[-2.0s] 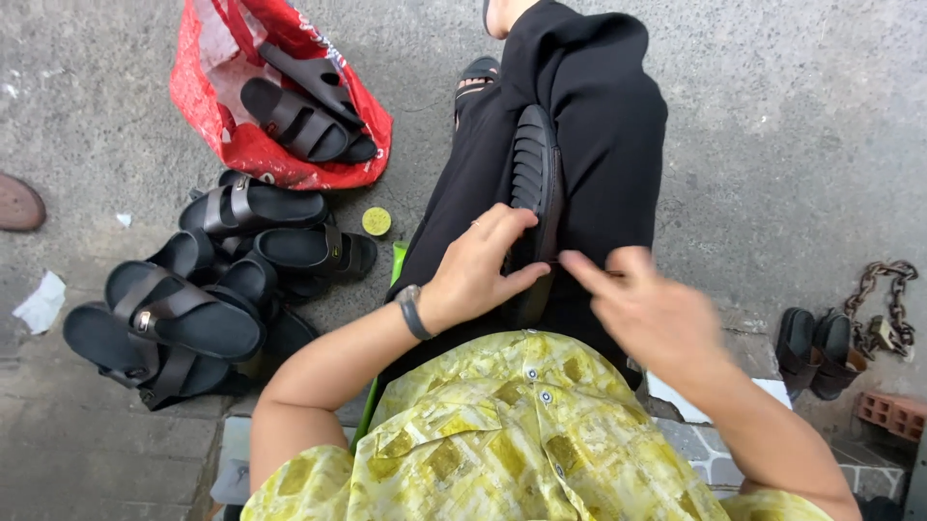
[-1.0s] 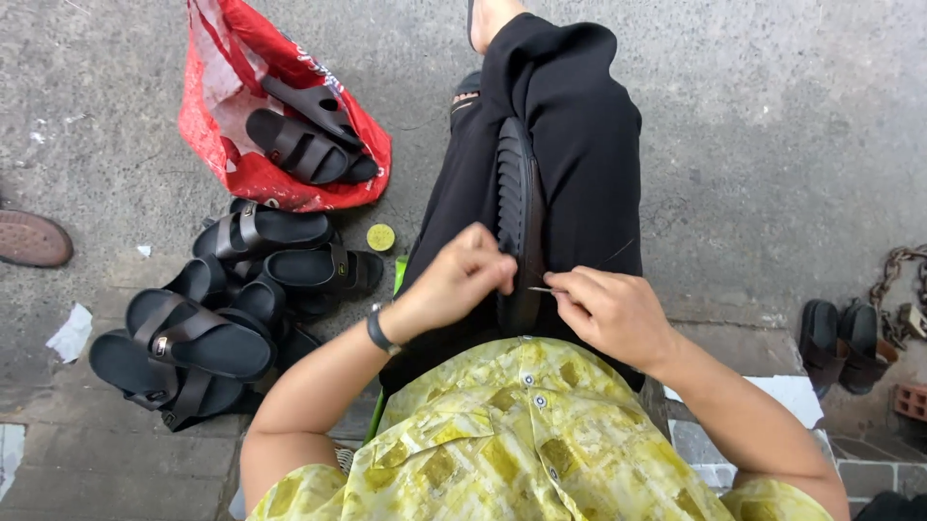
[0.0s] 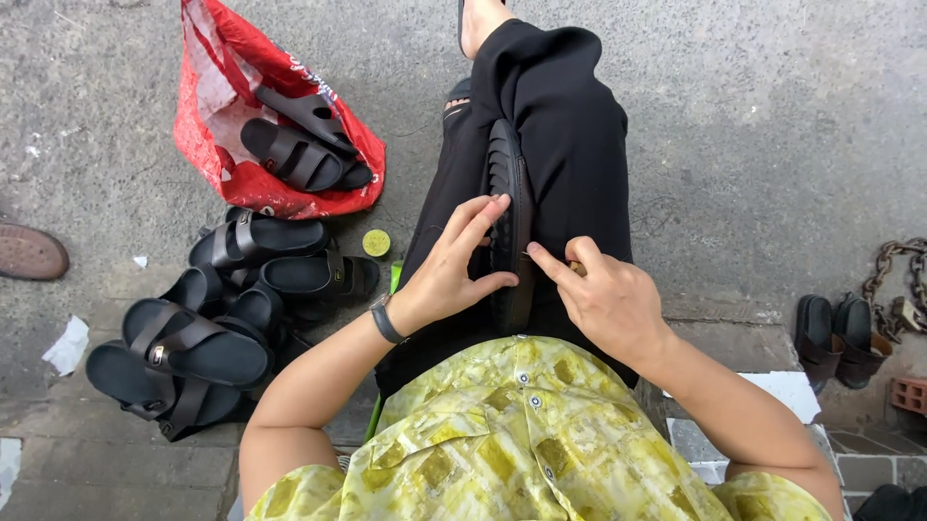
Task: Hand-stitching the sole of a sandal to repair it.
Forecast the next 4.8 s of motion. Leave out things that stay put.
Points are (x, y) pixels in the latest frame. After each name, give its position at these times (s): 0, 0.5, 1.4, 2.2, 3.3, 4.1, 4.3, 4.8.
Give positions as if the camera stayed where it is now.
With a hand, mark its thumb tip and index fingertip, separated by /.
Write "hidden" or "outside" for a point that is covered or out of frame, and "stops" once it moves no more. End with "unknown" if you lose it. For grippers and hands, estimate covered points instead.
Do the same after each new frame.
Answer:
stitching awl: (571, 266) (571, 265) (532, 259) (551, 266) (540, 258) (572, 257) (570, 258) (534, 250)
thin dark thread: hidden hidden (500, 250) (517, 269) hidden hidden hidden hidden
left hand: (520, 279)/(507, 195) (522, 279)/(511, 193) (477, 254)/(494, 249) (520, 271)/(514, 281) (471, 101)/(479, 145) (517, 260)/(508, 194) (516, 259)/(507, 194) (504, 262)/(475, 259)
right hand: (571, 269)/(532, 244) (570, 268)/(533, 244) (524, 269)/(534, 247) (567, 278)/(561, 267) (550, 263)/(541, 248) (572, 261)/(536, 239) (566, 260)/(536, 240) (533, 259)/(532, 242)

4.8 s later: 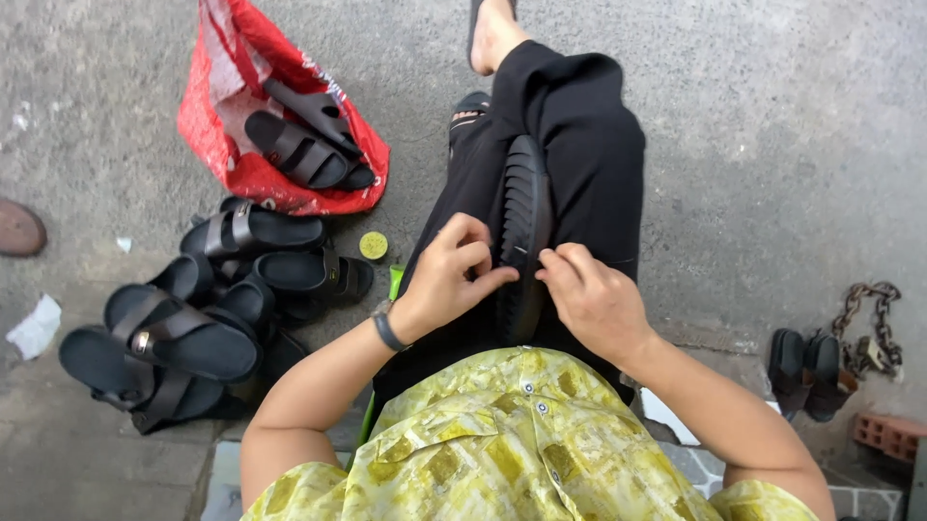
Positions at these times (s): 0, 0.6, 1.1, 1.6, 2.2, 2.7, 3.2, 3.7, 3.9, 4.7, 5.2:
stitching awl: (547, 262) (598, 275) (551, 288) (563, 292) (590, 265) (584, 264) (545, 254) (551, 259) (635, 282) (577, 272) (553, 259)
thin dark thread: hidden hidden hidden (541, 269) hidden hidden hidden (512, 248) (563, 260) (621, 212) (601, 244)
left hand: (519, 272)/(490, 266) (530, 267)/(525, 238) (538, 284)/(527, 286) (526, 271)/(512, 280) (468, 141)/(467, 143) (534, 276)/(530, 205) (518, 270)/(494, 238) (518, 264)/(512, 237) (547, 270)/(549, 226) (533, 283)/(511, 243) (514, 110)/(539, 145)
right hand: (546, 271)/(546, 254) (604, 293)/(568, 259) (576, 293)/(561, 284) (561, 295)/(552, 267) (578, 274)/(566, 244) (585, 268)/(552, 243) (547, 262)/(544, 246) (558, 274)/(547, 250) (618, 300)/(576, 265) (580, 289)/(587, 252) (557, 257)/(548, 258)

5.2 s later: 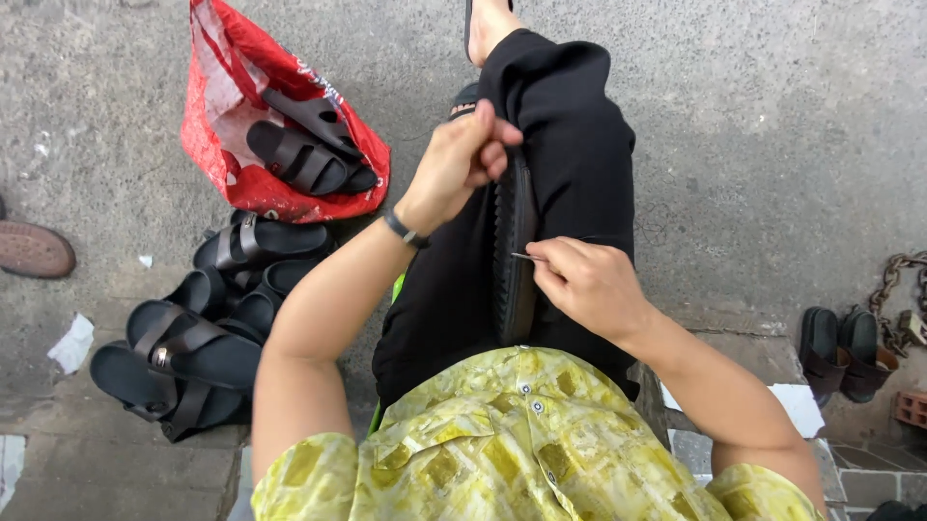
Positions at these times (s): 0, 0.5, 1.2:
stitching awl: (536, 258) (576, 258) (539, 244)
left hand: (485, 107)/(517, 140) (506, 240)/(500, 176) (530, 271)/(524, 206)
right hand: (539, 255)/(531, 258) (575, 261)/(539, 238) (552, 253)/(539, 239)

